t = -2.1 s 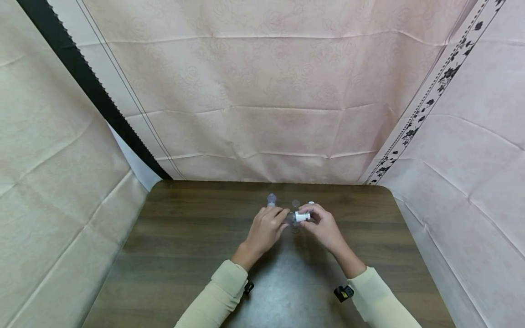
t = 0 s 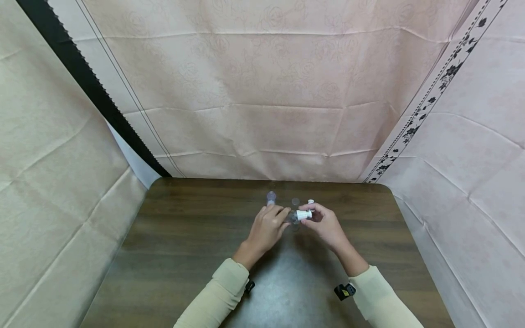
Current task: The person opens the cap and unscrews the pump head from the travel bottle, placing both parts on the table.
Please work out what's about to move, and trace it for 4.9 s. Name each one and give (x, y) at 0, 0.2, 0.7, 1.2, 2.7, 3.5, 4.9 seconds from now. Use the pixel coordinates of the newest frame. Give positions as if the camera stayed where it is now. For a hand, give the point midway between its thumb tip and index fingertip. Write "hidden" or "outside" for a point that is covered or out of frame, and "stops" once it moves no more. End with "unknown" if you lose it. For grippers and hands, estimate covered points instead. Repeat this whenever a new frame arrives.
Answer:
clear plastic travel bottle: (289, 218) (288, 217) (287, 217) (287, 216) (279, 212) (276, 212) (274, 212)
white pump head: (304, 215) (304, 212) (304, 210) (304, 209) (314, 213) (314, 219) (314, 223)
left hand: (289, 216) (288, 216) (288, 215) (288, 214) (277, 212) (274, 212) (273, 213)
right hand: (299, 214) (298, 212) (301, 210) (302, 209) (313, 212) (312, 217) (312, 222)

